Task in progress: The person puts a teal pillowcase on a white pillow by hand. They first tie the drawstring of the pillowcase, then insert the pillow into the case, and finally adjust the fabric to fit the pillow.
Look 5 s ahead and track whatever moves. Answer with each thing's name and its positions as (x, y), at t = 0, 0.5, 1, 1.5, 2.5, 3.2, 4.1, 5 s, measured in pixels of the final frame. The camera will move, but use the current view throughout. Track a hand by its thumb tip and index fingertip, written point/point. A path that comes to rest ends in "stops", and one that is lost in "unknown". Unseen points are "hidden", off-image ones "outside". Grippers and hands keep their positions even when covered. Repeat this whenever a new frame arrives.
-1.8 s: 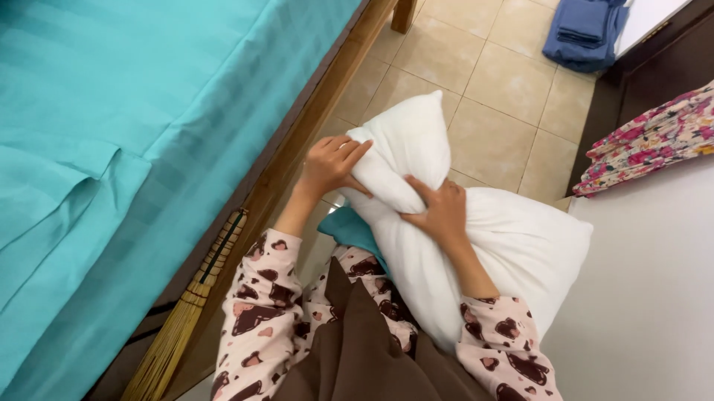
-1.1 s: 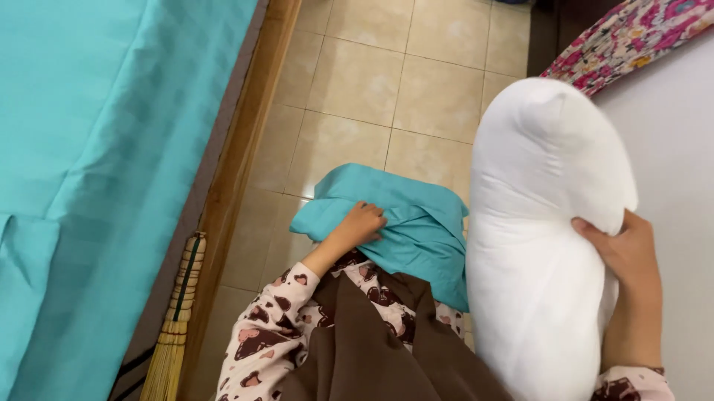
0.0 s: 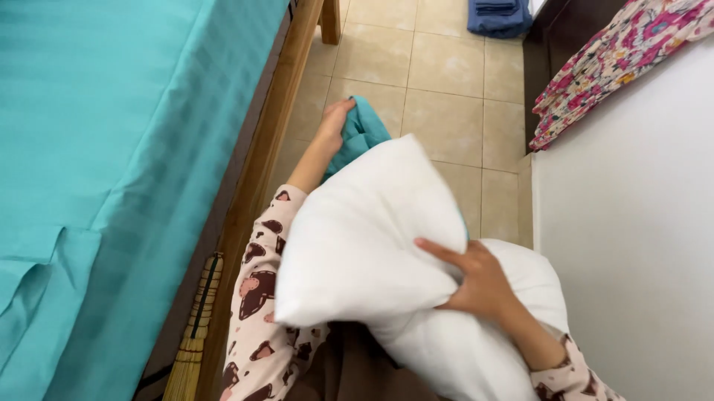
white pillow: (424, 284) (420, 284) (464, 265) (451, 261) (428, 266) (430, 269) (417, 257) (407, 261)
teal pillowcase: (361, 134) (403, 163) (352, 181) (334, 206) (323, 235) (320, 247) (312, 198) (313, 173)
left hand: (351, 104)/(357, 106) (357, 153)/(356, 143) (313, 177)/(317, 174) (277, 214)/(285, 193) (316, 284)/(316, 269) (289, 211)/(296, 210) (298, 251)/(304, 235) (296, 218)/(280, 210)
right hand: (424, 304)/(419, 243) (414, 285)/(403, 230) (465, 239)/(478, 203) (444, 234)/(459, 202) (417, 239)/(430, 205) (402, 245)/(419, 206) (432, 194)/(446, 162) (337, 140)/(334, 133)

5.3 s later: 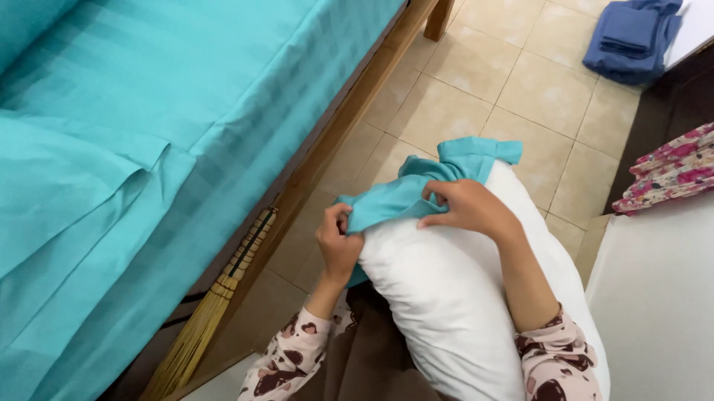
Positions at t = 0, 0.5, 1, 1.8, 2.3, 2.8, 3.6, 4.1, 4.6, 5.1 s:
white pillow: (469, 295) (471, 290) (476, 297) (478, 303) (471, 257) (467, 264) (483, 279) (481, 281) (476, 280) (474, 278)
teal pillowcase: (411, 189) (394, 203) (382, 204) (406, 211) (471, 129) (459, 137) (468, 154) (453, 153) (463, 156) (467, 157)
left hand: (349, 223)/(348, 210) (389, 261)/(392, 254) (391, 230)/(369, 209) (460, 296)/(456, 283) (393, 190)/(388, 188) (515, 185)/(523, 176) (523, 184)/(513, 162) (500, 161)/(493, 145) (507, 194)/(511, 170) (519, 169)/(519, 149)
right hand: (423, 224)/(429, 203) (377, 211)/(364, 173) (393, 204)/(386, 193) (490, 178)/(491, 173) (557, 157)/(555, 146) (532, 166)/(534, 153) (538, 171)/(543, 162) (535, 191)/(544, 178) (533, 157)/(527, 148) (508, 192)/(508, 179)

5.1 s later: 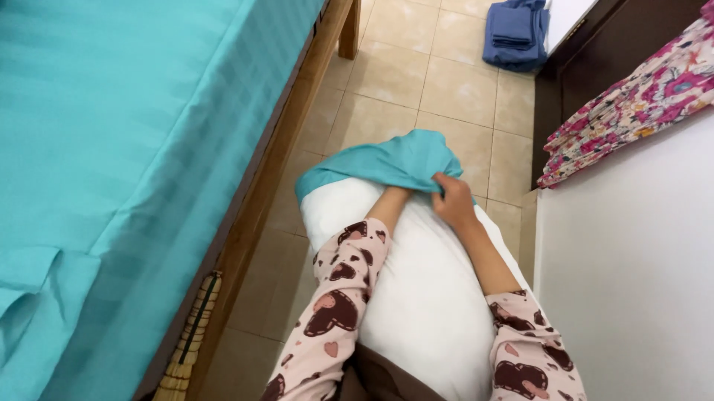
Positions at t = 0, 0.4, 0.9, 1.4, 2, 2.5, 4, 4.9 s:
white pillow: (424, 278) (412, 278) (396, 279) (400, 291) (417, 291) (428, 308) (435, 255) (394, 309)
teal pillowcase: (390, 162) (395, 163) (372, 166) (324, 172) (345, 191) (349, 210) (474, 162) (392, 184)
left hand: (442, 164)/(438, 143) (339, 173)/(328, 167) (283, 191)/(284, 185) (339, 177)/(335, 175) (330, 206)/(327, 200) (365, 281)/(362, 276) (369, 223)/(367, 205) (420, 256)/(420, 225)
right hand: (436, 190)/(433, 178) (437, 191)/(437, 184) (428, 191)/(430, 183) (348, 208)/(342, 195) (325, 220)/(322, 211) (408, 196)/(397, 179) (560, 218)/(559, 219) (451, 238)/(455, 214)

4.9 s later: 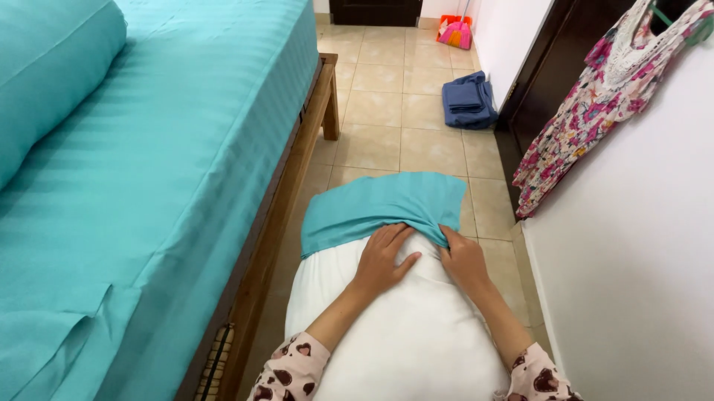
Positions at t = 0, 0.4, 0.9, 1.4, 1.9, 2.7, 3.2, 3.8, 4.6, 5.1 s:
white pillow: (407, 312) (394, 314) (387, 307) (399, 304) (398, 315) (393, 310) (394, 309) (389, 314) (385, 306) (387, 318)
teal pillowcase: (385, 206) (373, 211) (357, 205) (379, 208) (410, 223) (397, 208) (400, 214) (384, 219) (378, 213) (367, 237)
left hand: (418, 254)/(412, 228) (400, 239)/(397, 239) (359, 230)/(358, 233) (418, 258)/(415, 244) (347, 238)/(339, 229) (379, 249)/(385, 236) (351, 239)/(352, 231) (340, 262)/(339, 256) (342, 260)/(342, 252) (310, 343)/(312, 346)
right hand: (442, 246)/(441, 226) (445, 228)/(449, 216) (422, 236)/(422, 227) (450, 249)/(450, 239) (466, 290)/(472, 287) (447, 258)/(434, 245) (403, 267)/(396, 252) (376, 251)/(378, 245) (403, 239)/(407, 220) (420, 256)/(414, 234)

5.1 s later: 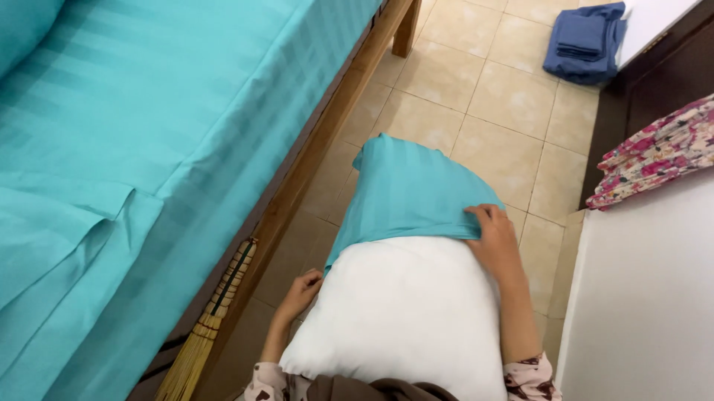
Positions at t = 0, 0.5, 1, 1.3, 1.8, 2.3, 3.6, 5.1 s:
white pillow: (407, 284) (429, 289) (435, 314) (449, 307) (429, 296) (599, 261) (497, 306) (445, 279)
teal pillowcase: (413, 195) (454, 199) (458, 207) (490, 212) (451, 218) (685, 117) (485, 205) (472, 198)
left hand: (325, 280)/(327, 283) (366, 232)/(361, 217) (469, 299)/(466, 298) (407, 241)/(416, 235) (420, 284)/(421, 253) (503, 264)/(494, 227) (425, 267)/(443, 255) (388, 225)/(402, 210)
right hand: (465, 235)/(467, 210) (540, 258)/(537, 248) (518, 261)/(528, 243) (497, 286)/(509, 273) (527, 282)/(528, 273) (600, 143)/(620, 120) (497, 251)/(509, 200) (476, 238)/(475, 219)

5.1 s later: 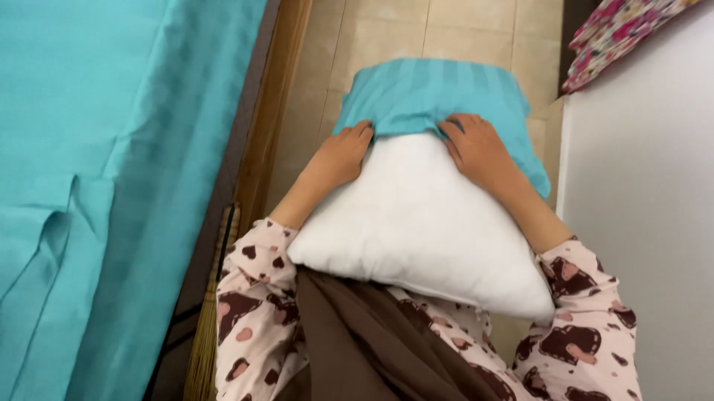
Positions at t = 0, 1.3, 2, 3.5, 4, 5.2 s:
white pillow: (424, 195) (412, 249) (414, 223) (416, 227) (412, 218) (413, 220)
teal pillowcase: (437, 102) (433, 151) (420, 132) (421, 140) stops
left hand: (356, 153)/(367, 134) (405, 126)/(410, 121) (358, 90)/(352, 91) (357, 170)/(350, 172) (327, 136)/(328, 135) (367, 111)/(361, 105)
right hand: (448, 146)/(443, 125) (432, 264)/(430, 253) (452, 100)/(456, 96) (509, 154)/(507, 162) (511, 136)/(507, 143) (503, 120)/(503, 119)

